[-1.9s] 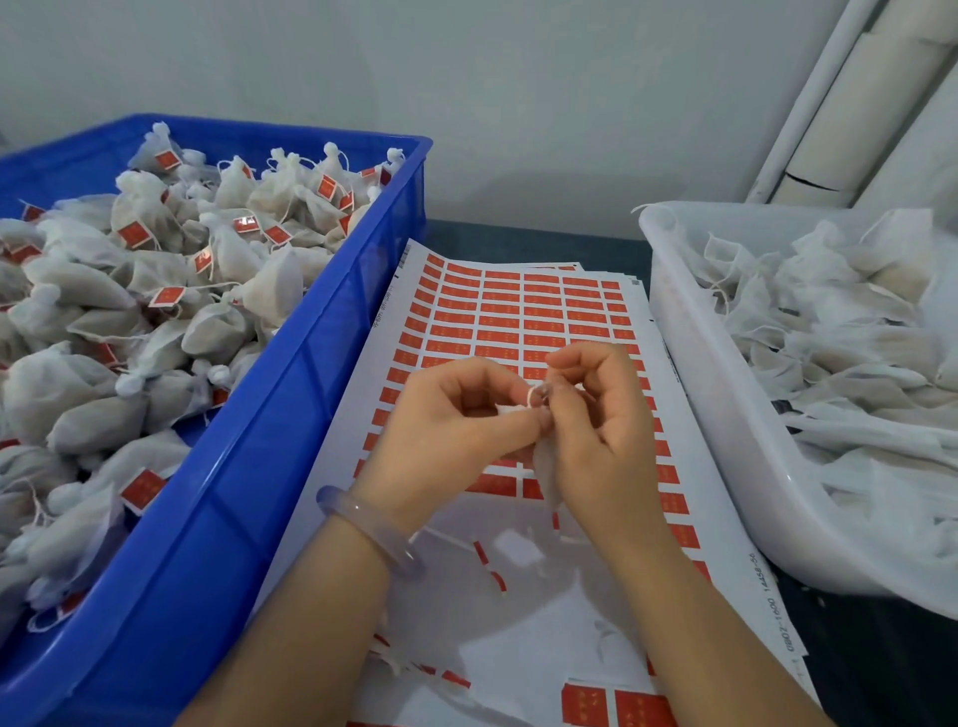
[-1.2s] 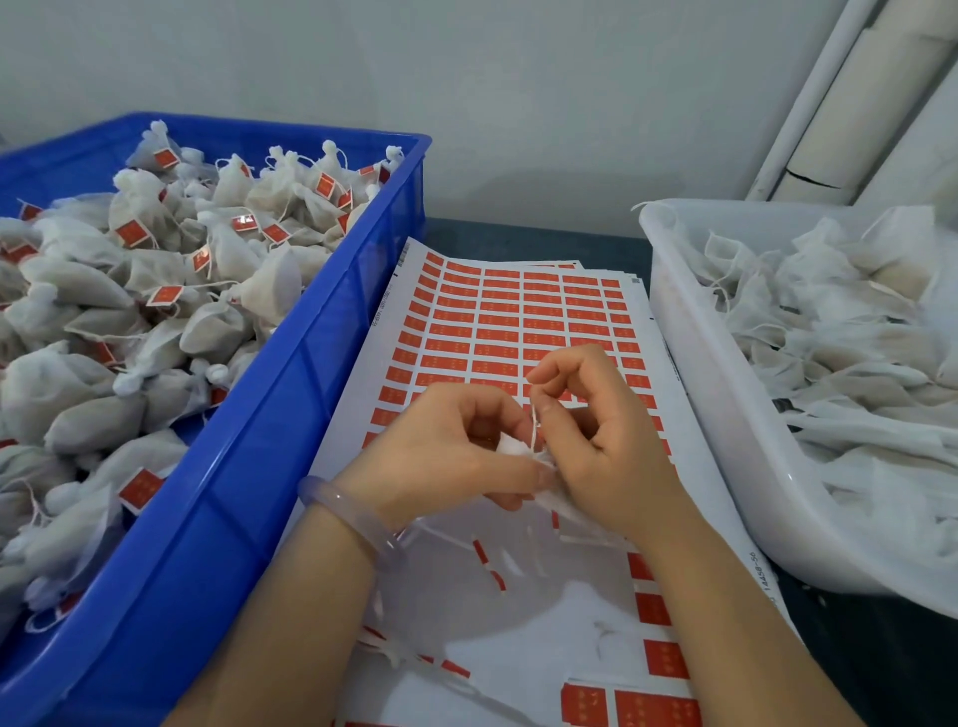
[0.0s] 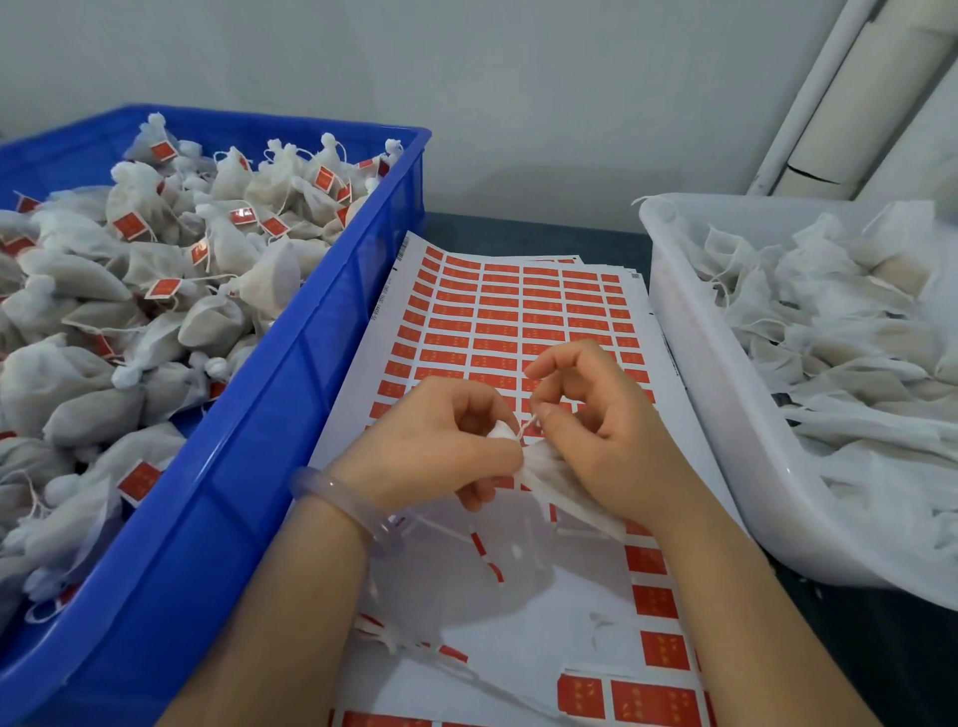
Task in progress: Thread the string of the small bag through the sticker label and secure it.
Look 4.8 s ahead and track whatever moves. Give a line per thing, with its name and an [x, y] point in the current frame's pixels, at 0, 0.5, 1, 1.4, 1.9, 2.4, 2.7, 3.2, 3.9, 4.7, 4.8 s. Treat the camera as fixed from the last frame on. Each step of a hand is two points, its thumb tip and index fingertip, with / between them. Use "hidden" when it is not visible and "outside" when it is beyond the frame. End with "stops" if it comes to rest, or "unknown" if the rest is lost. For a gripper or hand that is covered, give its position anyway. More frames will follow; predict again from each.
small white drawstring bag: [557, 480] [541, 456] [497, 450] [504, 479] [526, 463] [519, 449] [507, 436] [530, 454] [506, 409] [530, 443] [490, 416]
left hand: [526, 459]/[529, 445] [529, 409]/[538, 425] [505, 390]/[521, 411] [527, 404]/[533, 415] [526, 394]/[539, 407] [520, 387]/[536, 397] [524, 386]/[524, 406] [520, 394]/[536, 411] [527, 394]/[533, 409] [515, 382]/[531, 397] [475, 354]/[490, 365]
right hand: [525, 401]/[521, 378] [549, 363]/[566, 340] [550, 364]/[578, 327] [549, 361]/[571, 329] [567, 348]/[589, 321] [575, 348]/[589, 324] [561, 365]/[576, 336] [574, 354]/[585, 325] [566, 357]/[578, 329] [583, 336]/[596, 315] [587, 338]/[596, 322]

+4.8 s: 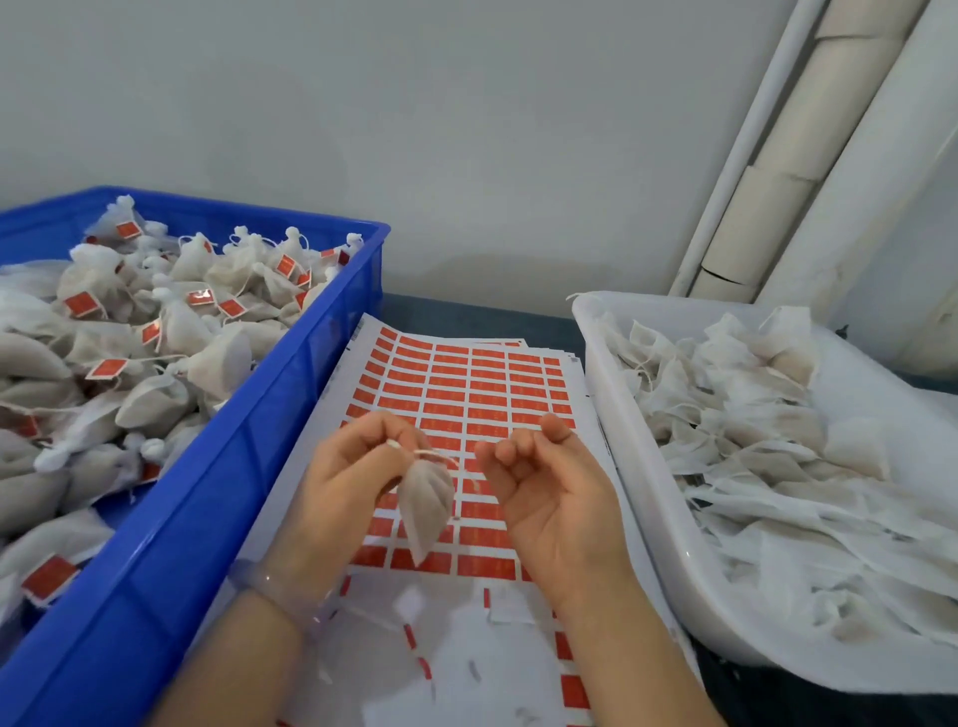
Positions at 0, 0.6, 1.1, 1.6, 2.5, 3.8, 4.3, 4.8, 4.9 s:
small white drawstring bag: [425, 504] [339, 473] [329, 483] [314, 499] [398, 481] [416, 484] stops
partly used sheet of red stickers: [446, 517] [446, 517] [446, 517] [421, 515] [441, 514] stops
left hand: [413, 443]/[425, 454] [321, 371]/[333, 423] unknown
right hand: [516, 429]/[523, 415] [412, 558]/[419, 530] [385, 568]/[407, 507] [413, 561]/[410, 536] [528, 525]/[510, 503] [533, 622]/[549, 608] [507, 630]/[528, 606] [518, 620]/[544, 625] [521, 619]/[543, 617]

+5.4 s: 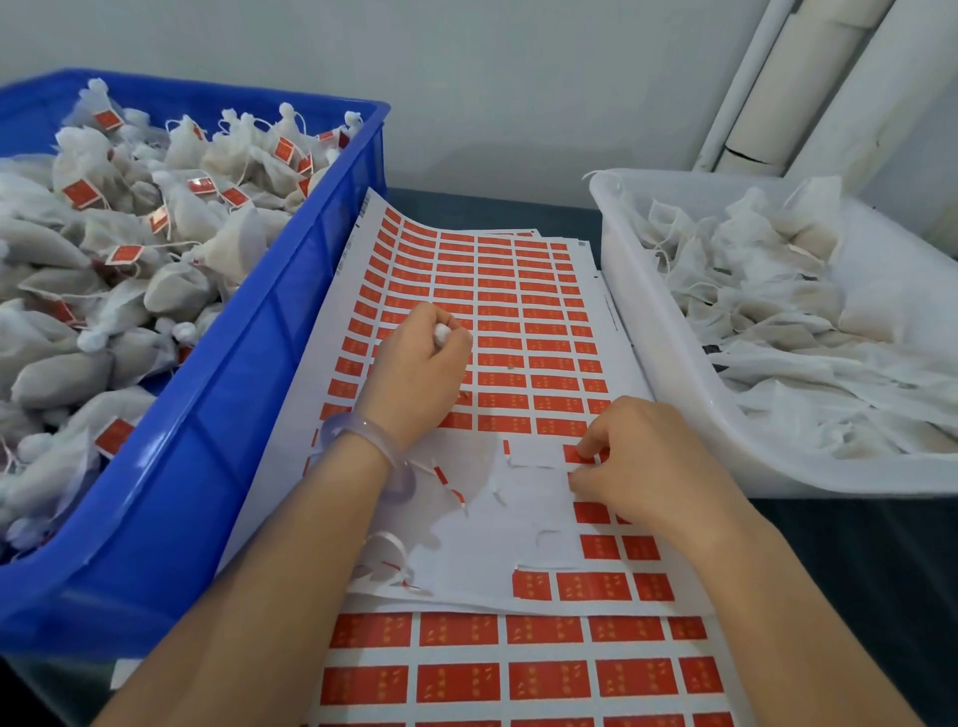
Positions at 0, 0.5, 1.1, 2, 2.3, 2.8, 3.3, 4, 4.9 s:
small white drawstring bag: [446, 346] [448, 347] [449, 348] [454, 337] [450, 256] [458, 400] stops
red sticker label: [531, 585] [531, 585] [531, 585] [531, 566] [520, 527] [503, 471] [503, 471] [505, 463] [500, 468]
partly used sheet of red stickers: [465, 376] [465, 376] [465, 376] [463, 370] [451, 327] [439, 321] [441, 330] stops
left hand: [457, 314]/[464, 332] [461, 317]/[467, 334] [464, 318]/[468, 334] [475, 303]/[477, 320] [479, 222]/[480, 250] [462, 324]/[478, 331] [463, 325]/[478, 331] [462, 326]/[478, 339] [463, 327]/[475, 331]
right hand: [558, 462]/[568, 454] [542, 461]/[565, 453] [555, 463]/[564, 460] [502, 616]/[465, 527] [492, 477]/[451, 450] [500, 460]/[462, 447] [495, 467]/[473, 448] [484, 432]/[508, 412] [495, 471]/[508, 459]

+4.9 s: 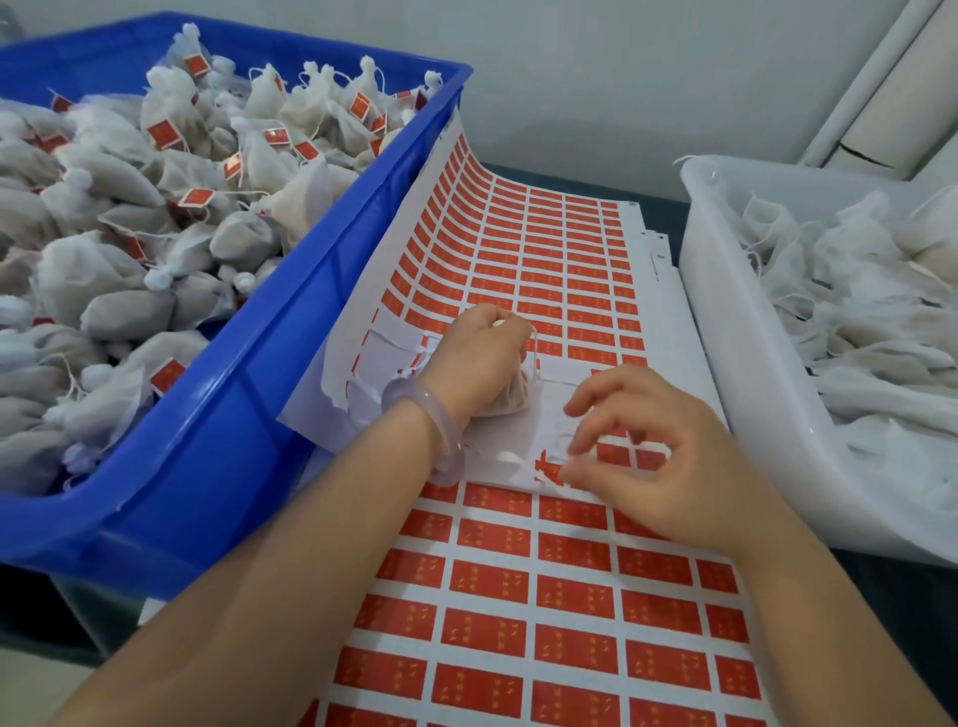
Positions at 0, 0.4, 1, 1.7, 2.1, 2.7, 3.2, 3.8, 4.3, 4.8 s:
small white drawstring bag: [507, 394] [508, 395] [512, 394] [512, 396] [515, 396] [515, 396] [513, 396] [514, 396] [525, 372] [523, 391]
red sticker label: [549, 471] [548, 473] [541, 471] [556, 452] [558, 461] [552, 469] [547, 467] [645, 429] [642, 384] [633, 247]
left hand: [524, 311]/[536, 318] [524, 311]/[537, 312] [525, 308]/[539, 314] [524, 307]/[534, 312] [526, 307]/[539, 316] [526, 308]/[538, 320] [526, 309]/[538, 321] [525, 309]/[538, 322] [544, 302]/[553, 309] [533, 310]/[542, 302]
right hand: [544, 472]/[560, 462] [551, 474]/[534, 489] [527, 471]/[529, 468] [579, 457]/[582, 455] [544, 470]/[546, 457] [559, 464]/[549, 465] [538, 475]/[527, 469] [628, 410]/[637, 427] [643, 380]/[633, 371] [628, 238]/[624, 236]

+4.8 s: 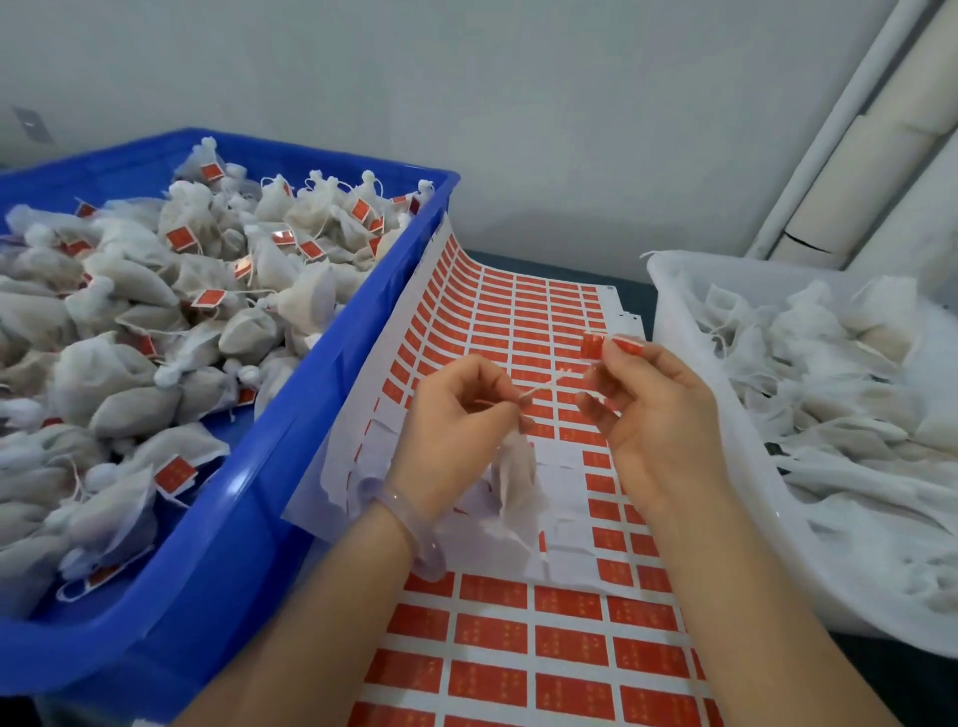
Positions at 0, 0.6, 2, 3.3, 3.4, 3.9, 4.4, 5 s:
small white drawstring bag: [515, 480] [533, 509] [539, 515] [533, 489] stops
red sticker label: [608, 346] [553, 408] [555, 419] [555, 404] stops
left hand: [521, 401]/[529, 396] [552, 444]/[566, 394] [554, 448]/[581, 387] [547, 405]/[555, 382] [546, 403]/[553, 382] [541, 402]/[552, 391] [543, 403]/[558, 399] [555, 410]/[560, 396]
right hand: [603, 339]/[599, 336] [557, 407]/[552, 398] [547, 414]/[560, 400] [557, 404]/[546, 387] [561, 407]/[552, 383] [557, 400]/[569, 398] [559, 399]/[576, 378] [567, 405]/[566, 380]

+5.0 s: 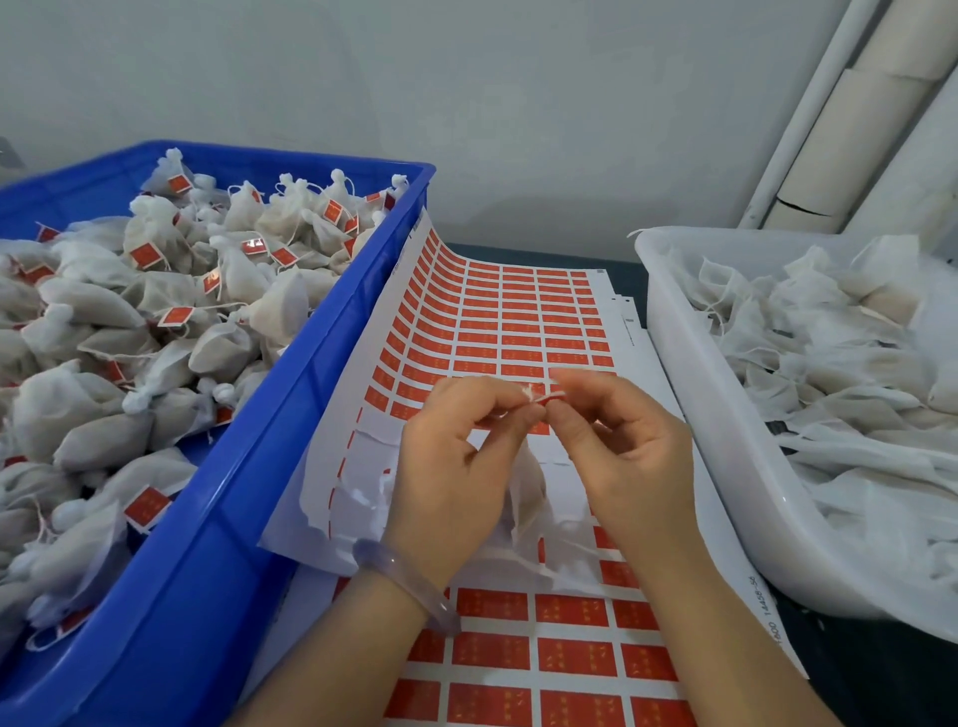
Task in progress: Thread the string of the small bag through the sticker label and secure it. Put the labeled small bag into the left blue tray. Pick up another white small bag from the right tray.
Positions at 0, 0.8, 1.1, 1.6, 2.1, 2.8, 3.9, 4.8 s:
small white drawstring bag: [524, 492] [527, 429] [420, 264] [313, 285] stops
red sticker label: [543, 399] [542, 449] [433, 294] [274, 276] stops
small white drawstring bag: hidden hidden hidden hidden hidden [725, 278] [565, 368] [491, 450]
left hand: [539, 408]/[543, 392] [467, 346]/[464, 329] [472, 366]/[484, 366] [491, 374]/[498, 377] [494, 378]/[494, 376] [501, 387]/[499, 383] [541, 369]/[515, 321] [539, 411]/[536, 396]
right hand: [553, 401]/[549, 374] [540, 399]/[539, 396] [442, 245]/[449, 238] [418, 231]/[417, 216] [736, 431]/[711, 405] [728, 293]/[743, 277] [584, 289]/[550, 289] [535, 415]/[527, 395]

